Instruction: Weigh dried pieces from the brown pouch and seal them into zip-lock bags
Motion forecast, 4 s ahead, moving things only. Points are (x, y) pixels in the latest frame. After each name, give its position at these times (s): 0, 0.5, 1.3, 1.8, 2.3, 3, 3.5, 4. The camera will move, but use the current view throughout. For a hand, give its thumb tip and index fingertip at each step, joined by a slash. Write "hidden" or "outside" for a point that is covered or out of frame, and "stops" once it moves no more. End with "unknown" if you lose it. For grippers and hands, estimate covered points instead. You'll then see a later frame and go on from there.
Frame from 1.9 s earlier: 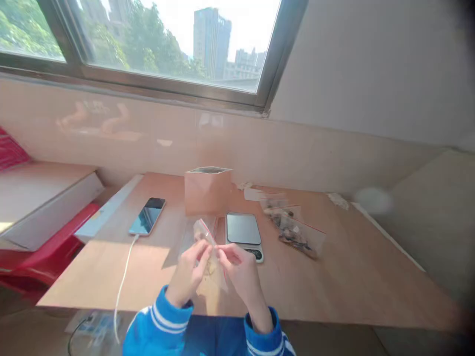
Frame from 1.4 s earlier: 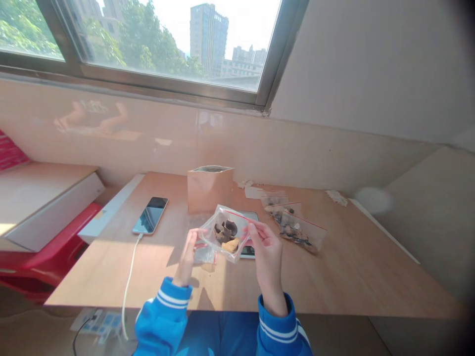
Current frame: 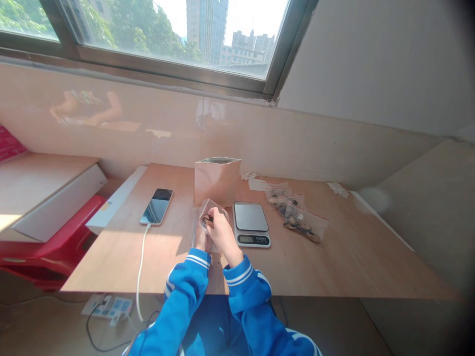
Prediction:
handful of dried pieces: (209, 218) (216, 212) (212, 158) (220, 159) hidden hidden hidden hidden
right hand: (211, 226)/(206, 217) (218, 211)/(218, 205) (213, 164)/(207, 157) (218, 160)/(216, 162) (227, 160)/(223, 163) (212, 236)/(209, 231) (211, 219)/(206, 214) (213, 232)/(206, 221)

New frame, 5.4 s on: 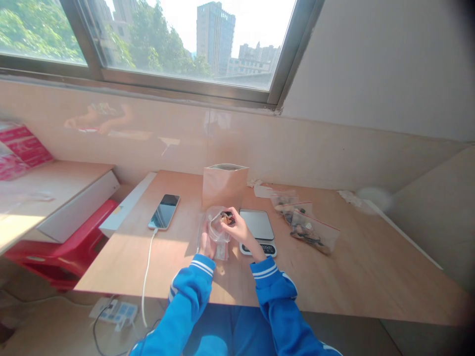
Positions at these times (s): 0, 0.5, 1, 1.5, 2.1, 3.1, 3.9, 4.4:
handful of dried pieces: (228, 218) (238, 164) (224, 161) (223, 168) (230, 165) hidden hidden hidden
right hand: (223, 224)/(223, 214) (231, 172)/(234, 159) (223, 170)/(218, 163) (221, 173)/(219, 167) (225, 166)/(225, 161) (219, 226)/(211, 231) (227, 161)/(223, 162) (221, 165)/(216, 167)

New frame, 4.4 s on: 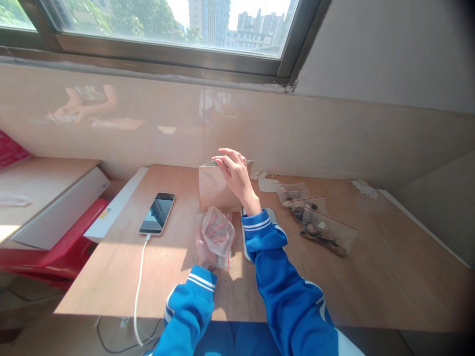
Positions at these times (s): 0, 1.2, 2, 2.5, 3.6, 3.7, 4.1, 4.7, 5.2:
clear zip-lock bag: (217, 231) (232, 236) (217, 243) (216, 236) (201, 237) stops
clear zip-lock bag: (327, 233) (327, 233) (327, 233) (330, 234) (239, 242) (239, 238) (222, 235) (224, 233) (236, 240)
left hand: (202, 225)/(214, 217) (227, 220)/(225, 219) (214, 237)/(215, 228) (223, 246)/(220, 233) (240, 256)/(229, 255) (239, 259)/(234, 249) (227, 242)/(229, 248) (229, 239)/(231, 247) (225, 244)/(224, 253)
right hand: (219, 160)/(213, 162) (247, 214)/(239, 215) (224, 220)/(222, 220) (301, 231)/(312, 226) (251, 242)/(256, 234) (239, 245)/(238, 240) (234, 246)/(226, 247) (235, 241)/(234, 245) (259, 228)/(263, 232)

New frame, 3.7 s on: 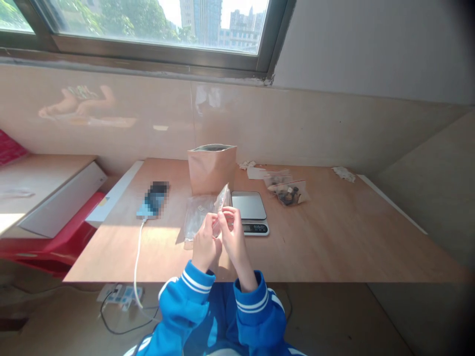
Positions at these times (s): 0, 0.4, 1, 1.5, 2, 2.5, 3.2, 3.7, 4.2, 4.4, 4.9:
clear zip-lock bag: (221, 206) (207, 203) (209, 203) (220, 210) (217, 193) (210, 199) (207, 200) (205, 205) (205, 202) stops
handful of dried pieces: hidden hidden hidden hidden hidden hidden (217, 206) (213, 207) (213, 196) (216, 192) (207, 131)
left hand: (224, 229)/(221, 221) (213, 214)/(216, 220) (215, 213)/(218, 220) (213, 218)/(212, 225) (199, 199)/(216, 199) (200, 201)/(215, 198) (204, 202)/(218, 197) (206, 204)/(212, 199) (199, 202)/(213, 196) (201, 200)/(214, 196) (199, 203)/(211, 199)
right hand: (222, 213)/(223, 211) (218, 215)/(213, 217) (219, 211)/(220, 217) (243, 203)/(246, 208) (232, 190)/(234, 194) (217, 198)/(209, 201) (219, 204)/(212, 211) (209, 209)/(203, 209) (211, 199)/(206, 196) (215, 197)/(209, 195) (206, 136)/(202, 125)

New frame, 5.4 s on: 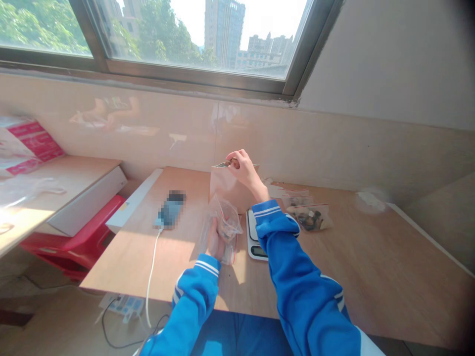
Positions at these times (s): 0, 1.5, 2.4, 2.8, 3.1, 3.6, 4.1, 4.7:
handful of dried pieces: hidden hidden (229, 227) (234, 214) (239, 203) (238, 163) (236, 168) hidden
left hand: (217, 218)/(228, 217) (218, 217)/(226, 212) (216, 218)/(227, 216) (214, 217)/(222, 210) (211, 218)/(221, 212) (210, 218)/(217, 211) (210, 218)/(221, 212) (211, 217)/(222, 211)
right hand: (234, 166)/(227, 161) (223, 236)/(214, 221) (225, 234)/(217, 229) (228, 218)/(224, 213) (239, 199)/(237, 197) (235, 163)/(234, 160) (229, 167)/(229, 172) (234, 168)/(236, 175)

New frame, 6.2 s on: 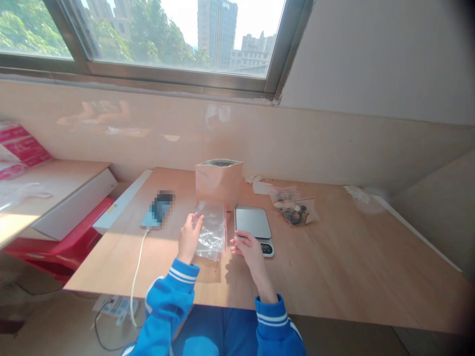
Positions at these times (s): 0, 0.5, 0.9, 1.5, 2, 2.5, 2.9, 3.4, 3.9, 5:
clear zip-lock bag: (211, 230) (213, 230) (195, 231) stops
clear zip-lock bag: (298, 213) (300, 211) (305, 221) (256, 242) (226, 227) (219, 232) (234, 242) (233, 240) (219, 236) (210, 227)
left hand: (203, 217)/(202, 219) (216, 231)/(218, 221) (216, 224)/(214, 215) (246, 242)/(243, 241) (239, 246)/(239, 237) (225, 233)/(230, 237) (224, 241)/(220, 250) (209, 230)/(223, 229) (205, 225)/(217, 216) (201, 219)/(214, 218)
right hand: (235, 235)/(235, 234) (284, 220)/(289, 215) (304, 225)/(305, 218) (271, 225)/(269, 223) (235, 234)/(236, 230) (230, 236)/(228, 237) (257, 229)/(256, 233) (259, 227)/(258, 230) (227, 236)/(224, 223) (211, 222)/(212, 213)

